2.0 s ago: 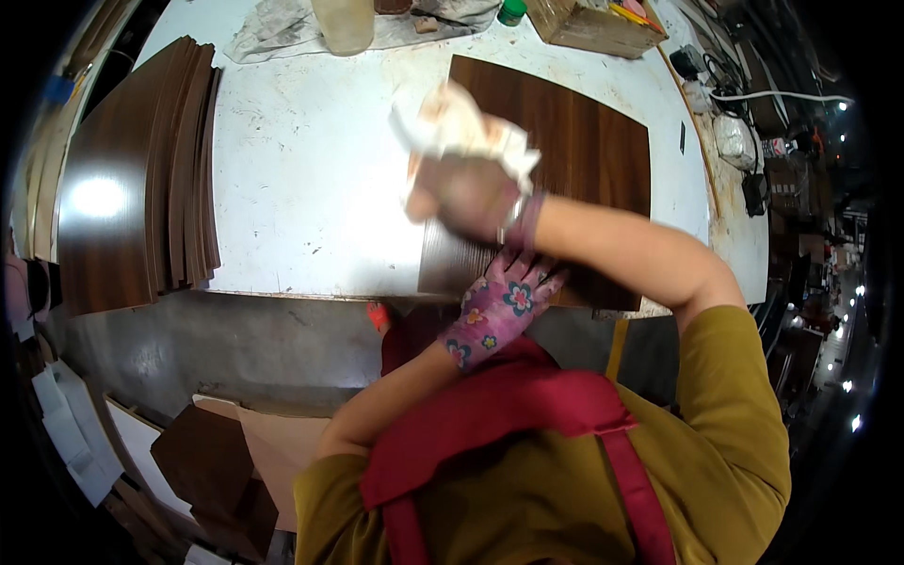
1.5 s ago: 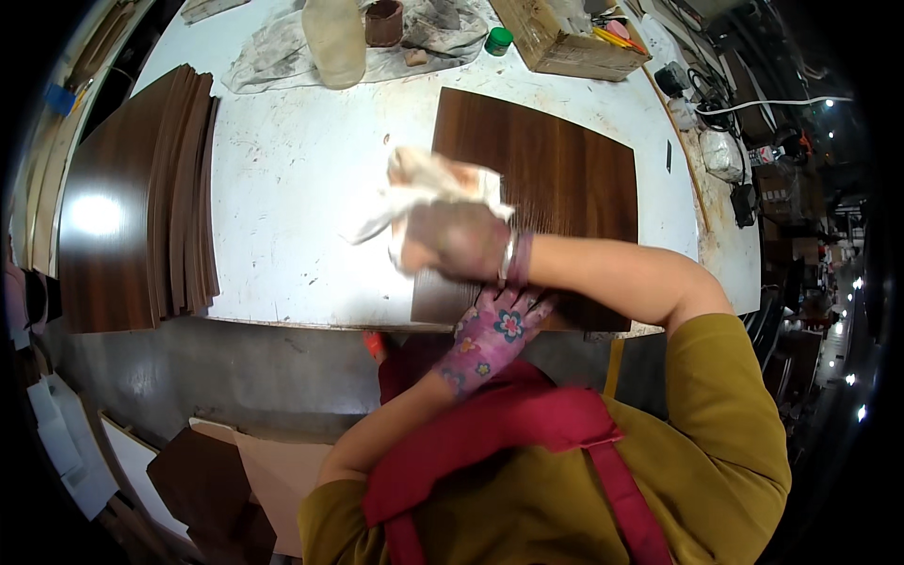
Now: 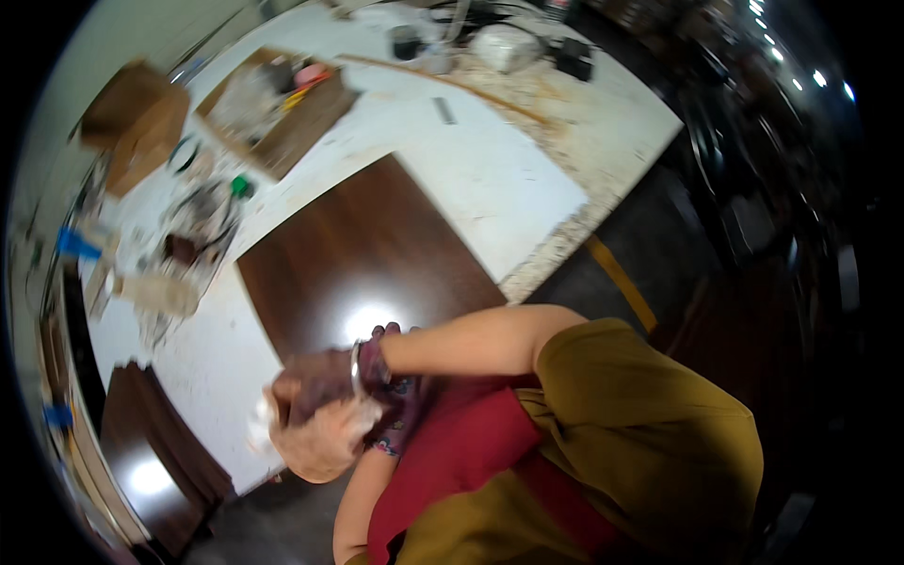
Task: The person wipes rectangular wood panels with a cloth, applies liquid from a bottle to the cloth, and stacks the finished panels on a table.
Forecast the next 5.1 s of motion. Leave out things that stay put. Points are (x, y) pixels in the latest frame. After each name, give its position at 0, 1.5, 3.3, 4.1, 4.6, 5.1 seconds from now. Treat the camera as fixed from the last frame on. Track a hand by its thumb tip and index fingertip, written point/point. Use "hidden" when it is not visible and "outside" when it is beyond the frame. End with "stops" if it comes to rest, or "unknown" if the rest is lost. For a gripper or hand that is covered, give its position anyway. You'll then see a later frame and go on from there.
stained white cloth: (322, 435) (603, 295) (355, 188) (410, 147) (424, 170) (404, 152)
dark wood panel: (364, 268) (372, 243) (378, 299) (378, 292) stops
left hand: (426, 372)/(413, 341) (217, 329)/(225, 302) (282, 251)/(284, 237) (321, 218)/(311, 205) stops
right hand: (300, 434)/(284, 419) (641, 279)/(608, 256) (339, 208)/(343, 208) (378, 181)/(383, 181) (411, 198)/(414, 198) (387, 180)/(393, 182)

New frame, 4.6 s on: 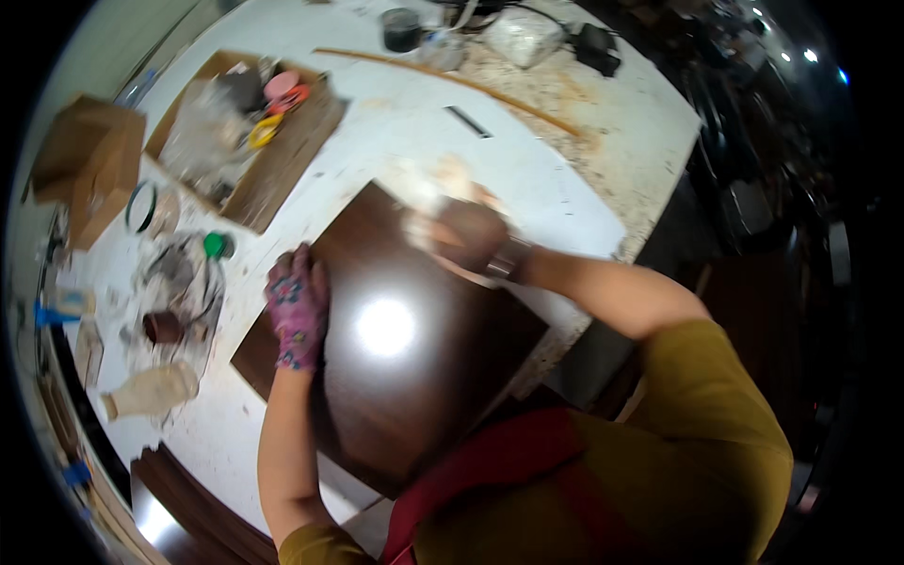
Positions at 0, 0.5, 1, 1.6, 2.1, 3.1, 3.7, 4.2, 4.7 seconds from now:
stained white cloth: (441, 201) (416, 180) (560, 313) (468, 367) (365, 369) (285, 291) (294, 374) (321, 336) (386, 357)
left hand: (317, 265)/(303, 247) (315, 261)/(304, 243) (300, 350)/(290, 322) (313, 366)/(304, 341) (458, 459)/(461, 437) (458, 450)/(467, 433) (452, 445)/(465, 429) (461, 449)/(474, 433) (231, 457)/(206, 431)
right hand: (427, 237)/(430, 236) (398, 219)/(403, 218) (550, 320)/(546, 308) (442, 418)/(447, 412) (392, 411)/(388, 389) (312, 340)/(318, 331) (323, 418)/(326, 406) (369, 372)/(351, 371) (418, 397)/(398, 354)

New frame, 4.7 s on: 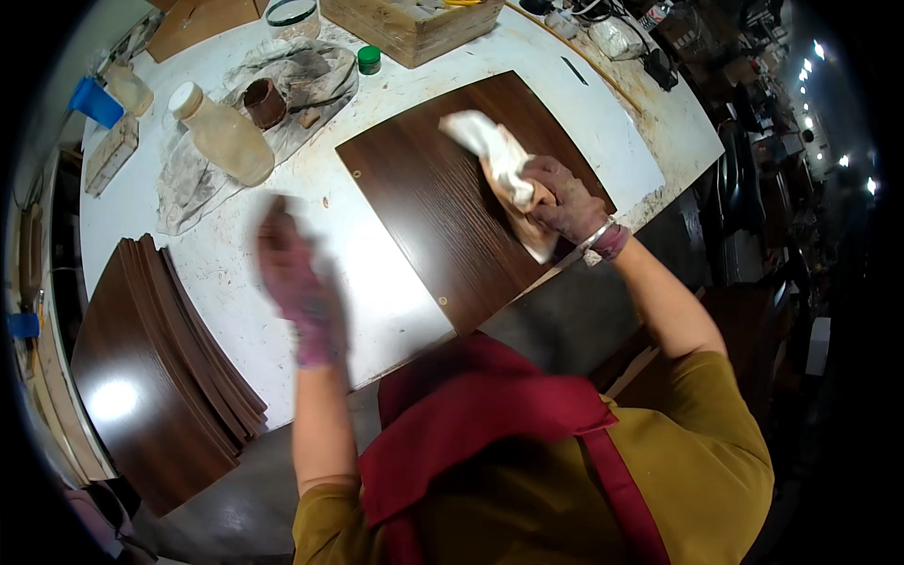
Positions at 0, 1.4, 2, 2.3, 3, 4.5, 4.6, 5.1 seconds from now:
stained white cloth: (508, 172) (443, 218) (568, 155) (449, 175) (443, 156) (444, 197) (437, 132) (447, 113)
translucent plastic bottle with white cap: (227, 138) (346, 172) (196, 172) stops
left hand: (304, 226)/(274, 202) (397, 193)/(417, 161) (174, 155)/(134, 165) (498, 295)/(499, 264) (515, 312)/(526, 296) (498, 327)/(510, 308) (500, 330)/(510, 310) (507, 328)/(507, 308)
right hand: (525, 215)/(517, 174) (474, 199)/(438, 194) (593, 169)/(582, 147) (482, 239)/(456, 209) (457, 211)/(444, 195) (456, 240)/(444, 229) (428, 177)/(425, 178) (411, 168)/(415, 174)

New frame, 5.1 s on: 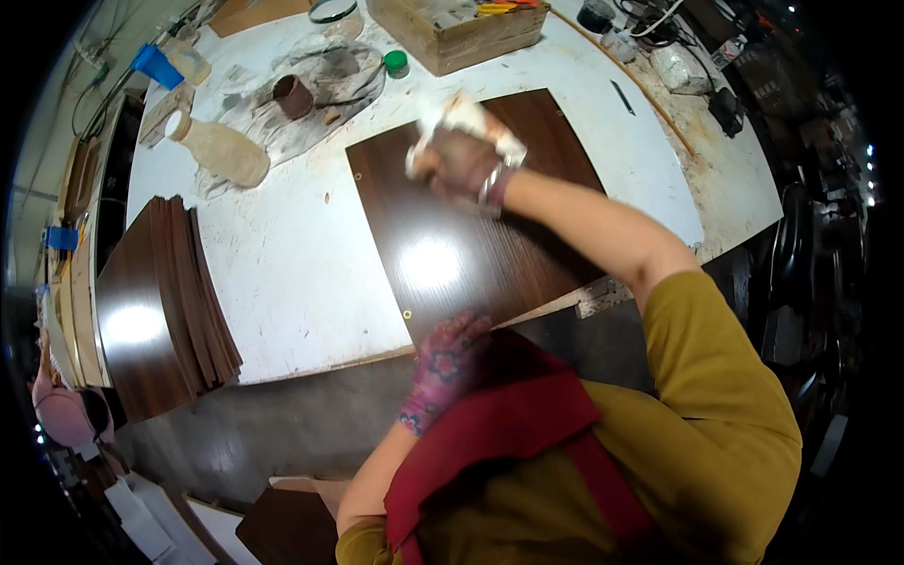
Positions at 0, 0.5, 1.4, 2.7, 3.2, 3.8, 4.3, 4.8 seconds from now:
stained white cloth: (463, 127) (444, 170) (509, 134) (557, 188) (483, 219) (438, 173) (466, 198) (552, 288)
left hand: (483, 358)/(486, 338) (468, 355)/(481, 348) (353, 410)/(352, 390) (499, 283)/(490, 252) (524, 317)/(524, 285) (529, 322)/(527, 289) (512, 308)/(517, 287) (295, 397)/(307, 400)
right hand: (417, 178)/(423, 184) (402, 225)/(406, 218) (467, 170)/(461, 167) (555, 169)/(556, 127) (481, 249)/(465, 235) (441, 192)/(427, 179) (453, 220)/(451, 220) (530, 266)/(509, 245)

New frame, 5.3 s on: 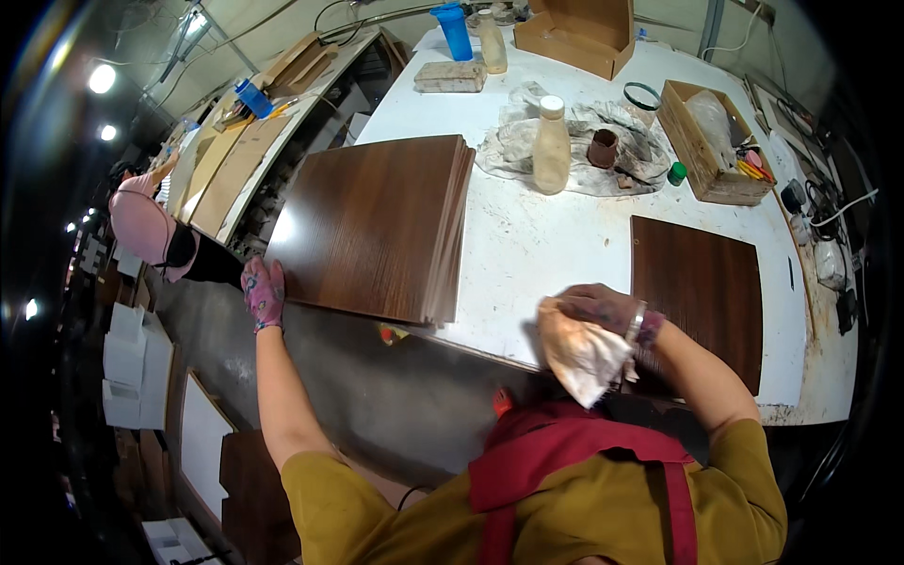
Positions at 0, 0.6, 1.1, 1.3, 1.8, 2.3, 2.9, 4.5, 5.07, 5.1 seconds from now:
stained white cloth: (582, 353) (480, 307) (656, 431) (716, 446) (712, 341) (727, 273) (674, 232) (690, 371) (678, 310) (671, 310)
dark wood panel: (364, 226) (364, 223) (442, 303) (584, 331) (662, 320) (663, 320) (678, 324) (689, 324) (713, 308) (711, 305)
left hand: (272, 259)/(256, 252) (271, 279)/(276, 284) (278, 389)/(290, 368) (423, 376)/(442, 358) (617, 337)/(612, 326) (620, 340)/(614, 327) (614, 347)/(611, 336) (643, 324)/(652, 299) (705, 387)/(712, 368) (707, 389)/(714, 367)
right hand: (564, 305)/(555, 310) (439, 263)/(449, 255) (628, 414)/(619, 382) (718, 401)/(708, 385) (681, 360)/(692, 339) (703, 296)/(705, 279) (645, 239)/(648, 240) (676, 412)/(672, 392) (669, 338)/(670, 320) (646, 351)/(649, 338)

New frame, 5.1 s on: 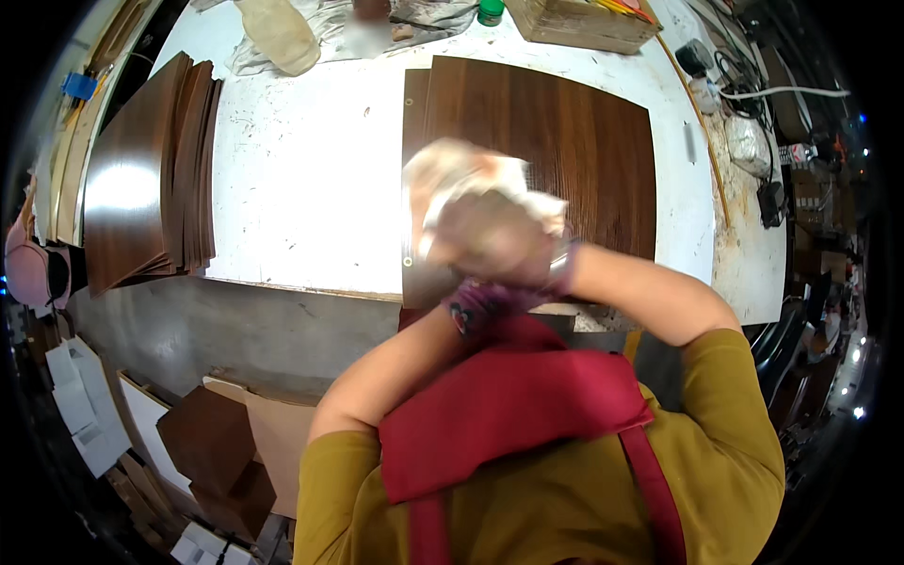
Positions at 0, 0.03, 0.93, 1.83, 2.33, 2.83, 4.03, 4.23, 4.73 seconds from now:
stained white cloth: (466, 186) (460, 188) (478, 90) (468, 164) (453, 220) (575, 152) stops
dark wood panel: (544, 177) (540, 173) (521, 174) stops
small brown block: (403, 34) (403, 34) (403, 34) (403, 34) (403, 34) hidden hidden hidden (367, 110)
left hand: (549, 284)/(557, 258) (553, 286)/(560, 255) (567, 288)/(578, 247) (565, 305)/(570, 264) (571, 299)/(588, 268) (401, 34)/(397, 22) (414, 112)/(401, 108) (415, 119)/(402, 119) (359, 110)/(372, 110)
right hand: (455, 229)/(455, 202) (428, 249)/(428, 230) (435, 109)/(440, 107) (427, 218)/(441, 207) (436, 291)/(435, 259) (557, 150)/(571, 135) stops

